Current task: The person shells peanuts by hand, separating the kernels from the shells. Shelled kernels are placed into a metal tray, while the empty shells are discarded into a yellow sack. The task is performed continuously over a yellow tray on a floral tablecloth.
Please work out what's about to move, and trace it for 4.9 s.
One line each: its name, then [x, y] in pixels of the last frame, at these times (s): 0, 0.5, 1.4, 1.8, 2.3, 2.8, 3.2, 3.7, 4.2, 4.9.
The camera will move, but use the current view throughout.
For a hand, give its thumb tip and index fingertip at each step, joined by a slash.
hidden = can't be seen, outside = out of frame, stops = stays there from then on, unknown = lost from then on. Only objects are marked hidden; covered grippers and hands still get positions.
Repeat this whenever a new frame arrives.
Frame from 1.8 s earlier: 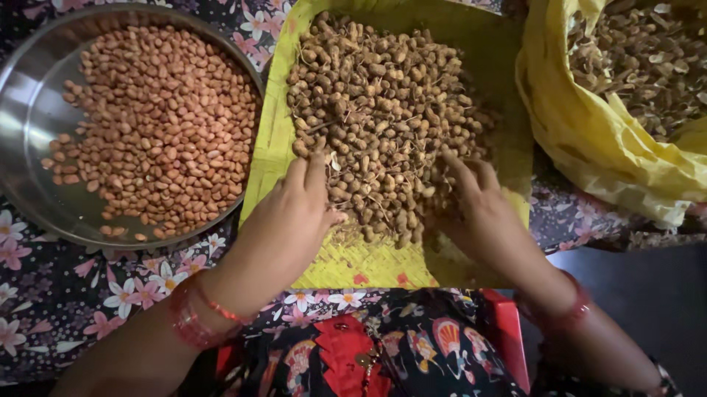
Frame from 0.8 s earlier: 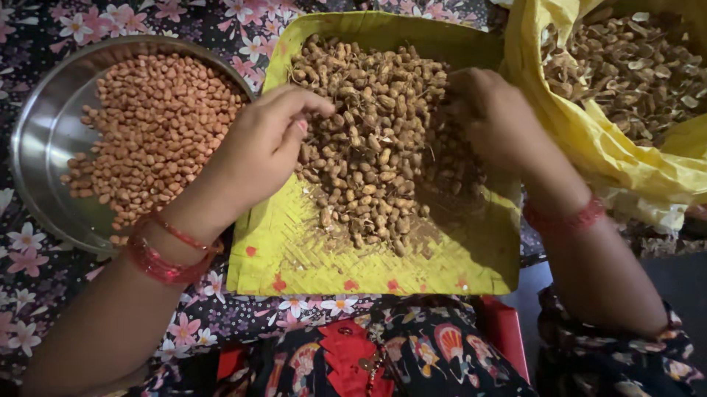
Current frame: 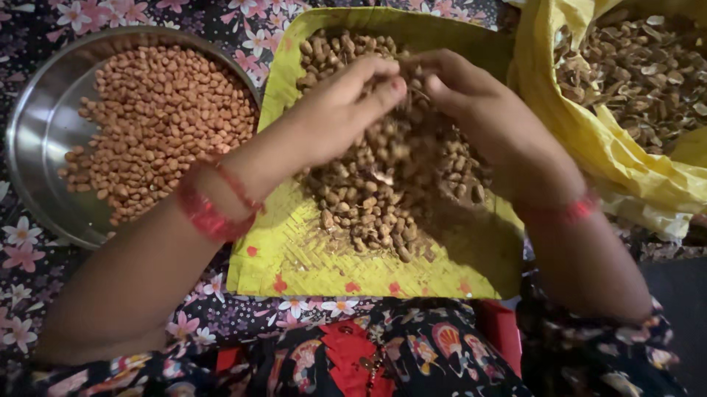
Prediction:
pile of unshelled peanuts: [387, 138] [380, 145] [380, 125] [387, 123] [384, 110] [379, 82] [375, 98] stops
left hand: [392, 94]/[391, 93] [345, 200]/[350, 200] [369, 133]/[378, 121] [361, 233]/[354, 233] [366, 209]/[374, 186] [379, 122]/[385, 100] [359, 170]/[362, 167] [357, 203]/[360, 192] [356, 202]/[339, 193] [349, 192]/[373, 192]
right hand: [430, 83]/[414, 66] [432, 298]/[392, 281] [421, 159]/[391, 131] [444, 251]/[423, 236] [413, 192]/[401, 178] [430, 90]/[418, 80] [411, 193]/[404, 174] [375, 207]/[366, 196] [365, 195]/[359, 186] [367, 192]/[363, 188]

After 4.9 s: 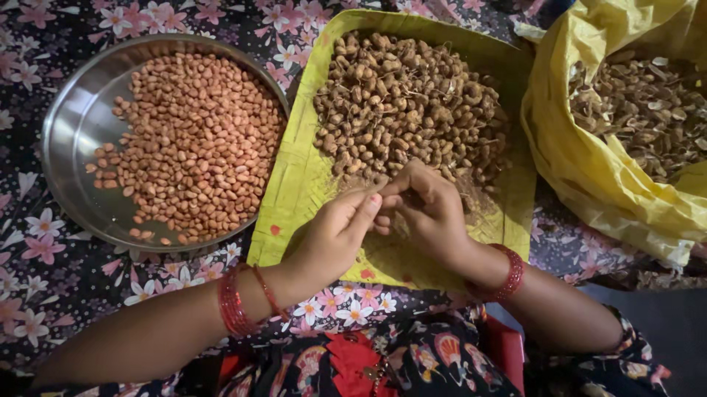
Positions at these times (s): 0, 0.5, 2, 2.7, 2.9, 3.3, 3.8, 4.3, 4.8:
peanut pod: hidden hidden hidden hidden hidden hidden hidden [409, 205] [395, 216]
left hand: [377, 199]/[399, 201] [366, 191]/[378, 192] [330, 166]/[322, 129] [392, 221]/[374, 223] [396, 228]/[378, 224] [387, 209]/[378, 222] [374, 196]/[386, 210] [383, 209]/[379, 217] [397, 218]/[377, 235]
right hand: [392, 200]/[389, 196] [397, 187]/[396, 183] [405, 200]/[408, 185] [398, 223]/[390, 209] [404, 222]/[387, 210] [401, 208]/[401, 205] [395, 209]/[388, 202] [421, 207]/[415, 197] [402, 214]/[391, 207]

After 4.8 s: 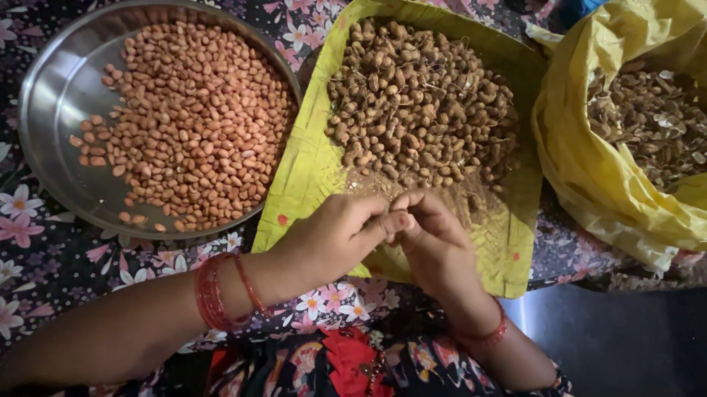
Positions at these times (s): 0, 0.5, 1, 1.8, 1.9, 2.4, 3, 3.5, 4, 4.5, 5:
peanut pod: [402, 216] [407, 221] [408, 218] [387, 200] [387, 202] [384, 198] [370, 190] [365, 182] [374, 184] [377, 187] [395, 214]
left hand: [408, 220]/[383, 234] [407, 229]/[403, 244] [388, 218]/[388, 231] [379, 205]/[392, 214] [379, 206]/[395, 216] [378, 201]/[393, 207] [369, 196]/[375, 193] [367, 188]/[375, 178] [371, 192]/[379, 199] [375, 195]/[385, 199] [395, 231]/[374, 234]
right hand: [408, 214]/[397, 206] [416, 228]/[416, 224] [422, 217]/[419, 208] [406, 218]/[398, 198] [408, 217]/[400, 201] [401, 226]/[394, 200] [377, 238]/[376, 194] [374, 228]/[372, 186] [381, 227]/[378, 191] [387, 219]/[390, 193] [412, 200]/[393, 207]

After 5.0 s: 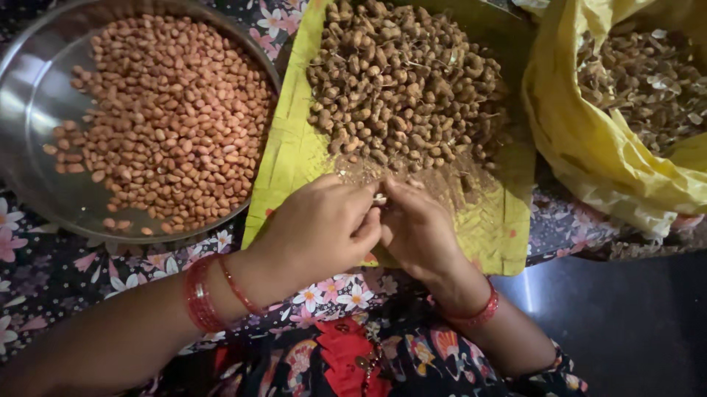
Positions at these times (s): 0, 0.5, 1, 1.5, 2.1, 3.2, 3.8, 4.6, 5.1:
peanut pod: hidden hidden hidden [406, 227] [398, 224] [395, 197] [382, 204] [395, 210] [393, 190]
left hand: [378, 216]/[357, 220] [243, 92]/[204, 79] [338, 159]/[327, 136] [406, 230]/[402, 244] [397, 224]/[389, 240] [401, 230]/[392, 213] [374, 198]/[392, 207] [398, 222]/[404, 187] [380, 200]/[383, 192]
right hand: [397, 183]/[377, 192] [592, 128]/[623, 95] [465, 198]/[462, 182] [405, 236]/[410, 233] [395, 230]/[402, 228] [410, 200]/[398, 197] [390, 212]/[394, 199] [402, 203]/[396, 208] [424, 190]/[414, 186]

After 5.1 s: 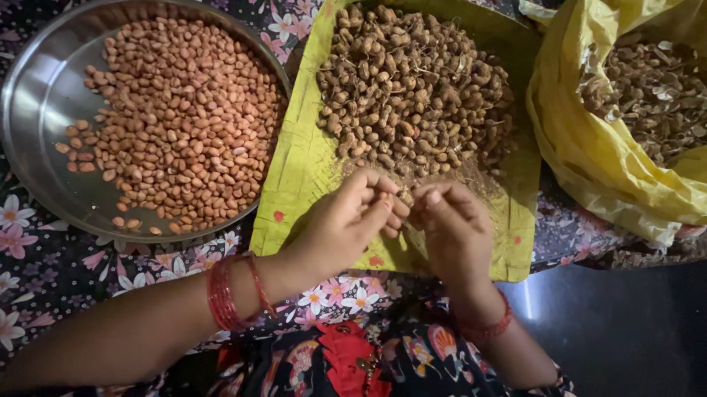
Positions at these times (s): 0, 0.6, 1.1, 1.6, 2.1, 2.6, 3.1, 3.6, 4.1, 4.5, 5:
peanut pod: [404, 196] [398, 201] [404, 197] [406, 200] [387, 202] [394, 197] hidden hidden hidden hidden hidden
peanut pod: hidden hidden hidden hidden hidden hidden hidden hidden hidden [405, 218] [387, 207]
left hand: [391, 206]/[394, 198] [386, 195]/[391, 190] [390, 197]/[397, 193] [398, 206]/[401, 190] [393, 210]/[403, 191] [387, 202]/[393, 197] [378, 201]/[398, 189] [238, 93]/[232, 75] [387, 202]/[376, 194] [405, 222]/[403, 233] [377, 197]/[395, 204]
right hand: [435, 197]/[425, 193] [404, 212]/[415, 201] [406, 208]/[410, 192] [410, 205]/[406, 196] [401, 209]/[395, 193] [409, 204]/[401, 187] [435, 194]/[431, 185] [531, 125]/[523, 126] [438, 174]/[435, 171] [408, 219]/[408, 212] [402, 220]/[400, 208]

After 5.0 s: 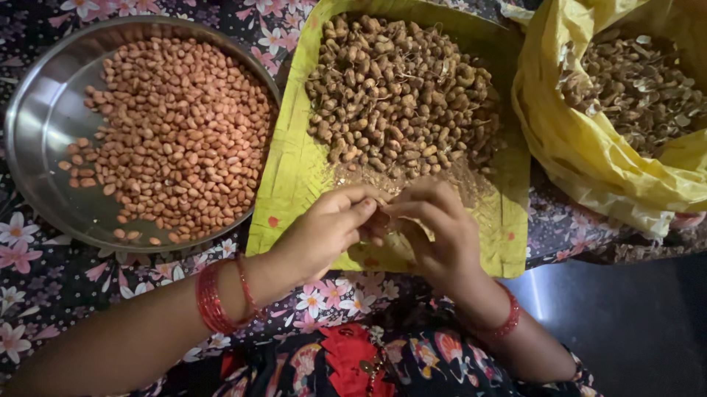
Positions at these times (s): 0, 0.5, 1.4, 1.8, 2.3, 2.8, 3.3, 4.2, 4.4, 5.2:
peanut pod: hidden hidden hidden [407, 219] [400, 232] [406, 226] [395, 211] hidden hidden hidden
left hand: [372, 200]/[389, 205] [366, 215]/[391, 203] [310, 134]/[301, 104] [409, 241]/[392, 227] [402, 231]/[395, 248] [402, 232]/[399, 240] [386, 219]/[393, 230] [253, 101]/[215, 90] [295, 114]/[270, 83] [408, 195]/[399, 200]
right hand: [396, 221]/[393, 208] [383, 239]/[383, 211] [457, 148]/[445, 131] [411, 228]/[420, 213] [398, 243]/[407, 238] [421, 216]/[420, 220] [400, 217]/[400, 204] [480, 157]/[473, 141] [456, 184]/[455, 176] [408, 204]/[415, 196]

